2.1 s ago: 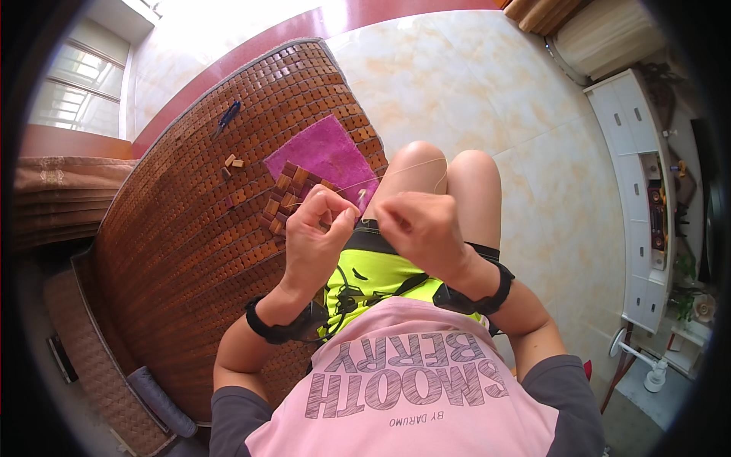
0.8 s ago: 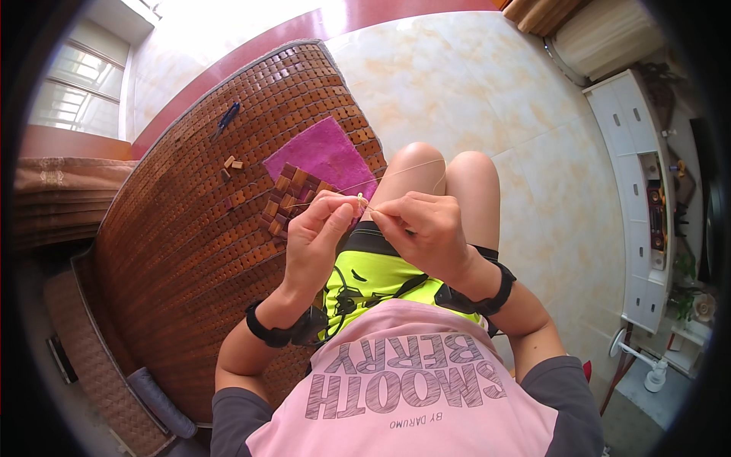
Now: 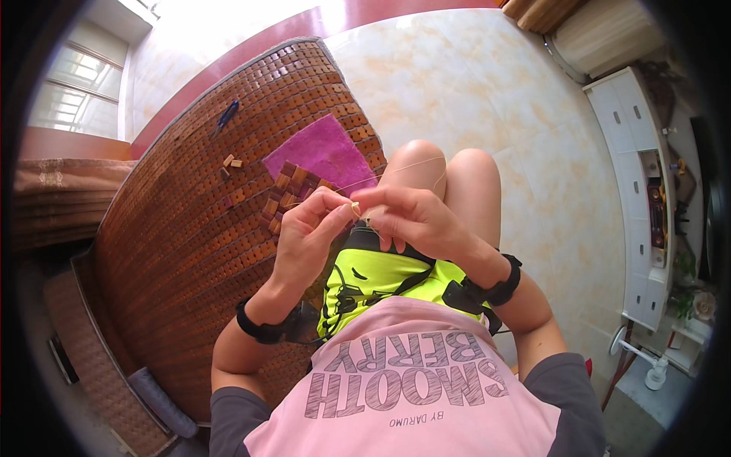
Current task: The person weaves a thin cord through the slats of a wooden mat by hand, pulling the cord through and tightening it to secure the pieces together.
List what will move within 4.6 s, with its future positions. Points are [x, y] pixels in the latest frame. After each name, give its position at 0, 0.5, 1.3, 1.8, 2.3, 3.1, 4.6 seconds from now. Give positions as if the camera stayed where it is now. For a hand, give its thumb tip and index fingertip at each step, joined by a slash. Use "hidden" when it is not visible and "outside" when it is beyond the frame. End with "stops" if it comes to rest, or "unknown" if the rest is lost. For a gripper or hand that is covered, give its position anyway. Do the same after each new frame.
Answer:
thin pale cord: [358, 209] [371, 212] [368, 213] [363, 228] [366, 228] [366, 221] [361, 216]
left hand: [348, 207]/[354, 211] [348, 224]/[352, 227] [347, 227]/[348, 232] [357, 230]/[354, 233] [360, 233]/[357, 236] [356, 222]/[361, 220] [350, 220]/[356, 215]
right hand: [376, 215]/[364, 207] [399, 201]/[403, 204] [400, 194]/[399, 187] [370, 228]/[373, 227] [373, 227]/[376, 225] [368, 231]/[373, 233] [374, 218]/[383, 217]

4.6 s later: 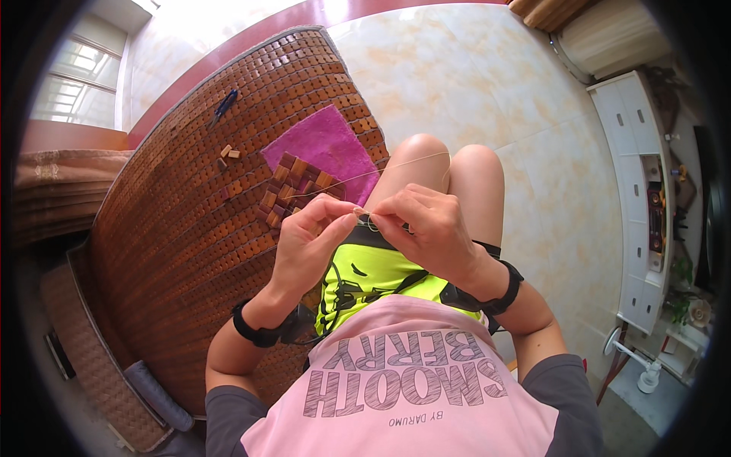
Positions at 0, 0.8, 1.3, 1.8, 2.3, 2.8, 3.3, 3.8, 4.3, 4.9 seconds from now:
left hand: [352, 217]/[359, 212] [351, 215]/[353, 218] [350, 214]/[360, 211] [352, 216]/[350, 224] [344, 207]/[354, 208] [357, 232]/[351, 235] [352, 234]/[348, 238] [340, 224]/[344, 232] [337, 203]/[341, 211] [358, 215]/[362, 223]
right hand: [378, 216]/[388, 215] [375, 216]/[388, 224] [378, 216]/[388, 215] [377, 224]/[386, 225] [380, 214]/[390, 215] [379, 225]/[372, 220] [388, 220]/[395, 217] [389, 220]/[394, 217] [376, 223]/[388, 202] [367, 212]/[376, 206]

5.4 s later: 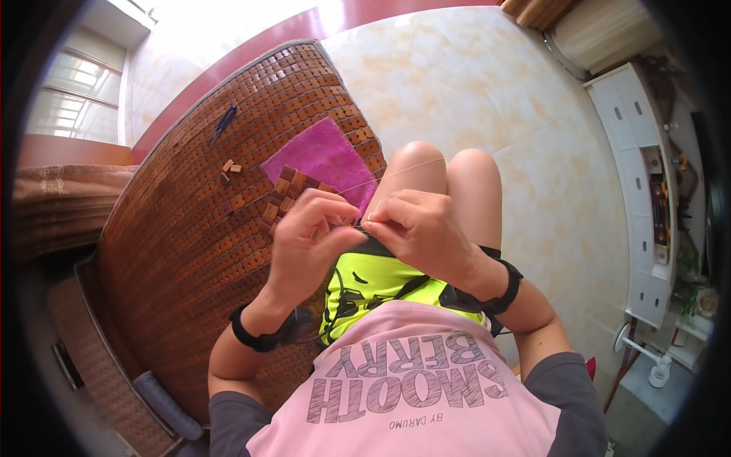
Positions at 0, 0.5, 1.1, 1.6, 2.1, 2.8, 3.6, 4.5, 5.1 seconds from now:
thin pale cord: [363, 224] [364, 233] [368, 224] [364, 221] [366, 205] [371, 205] [367, 217] [381, 226] [372, 215]
left hand: [355, 227]/[350, 217] [356, 235]/[355, 232] [345, 227]/[352, 227] [350, 231]/[358, 235] [348, 223]/[355, 219] [362, 212]/[369, 208] [339, 220]/[348, 223] [364, 225]/[371, 228] [350, 219]/[360, 224]
right hand: [370, 223]/[383, 223] [376, 236]/[372, 227] [382, 224]/[387, 222] [378, 211]/[386, 202] [377, 216]/[378, 217] [380, 219]/[377, 193] [391, 216]/[387, 218] [385, 212]/[399, 209] [387, 198]/[381, 159]

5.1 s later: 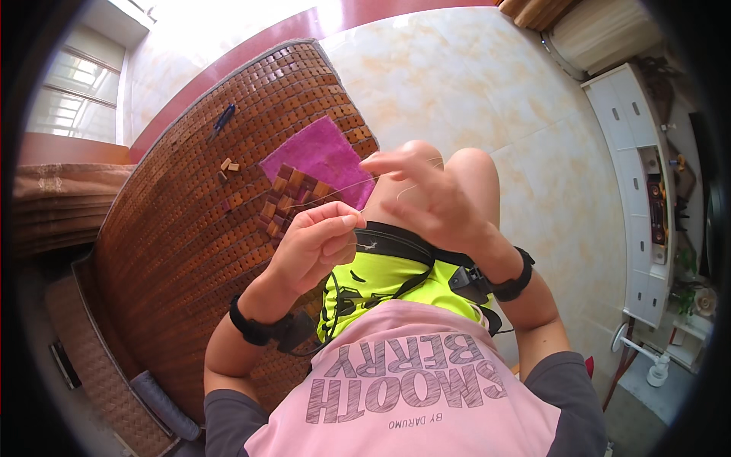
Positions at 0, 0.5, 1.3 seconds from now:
thin pale cord: [371, 211] [359, 207] [358, 220]
left hand: [349, 215]/[359, 220] [335, 204]/[361, 209] [345, 215]/[351, 217]
right hand: [386, 194]/[380, 156] [360, 227]/[350, 210] [367, 219]/[365, 219]

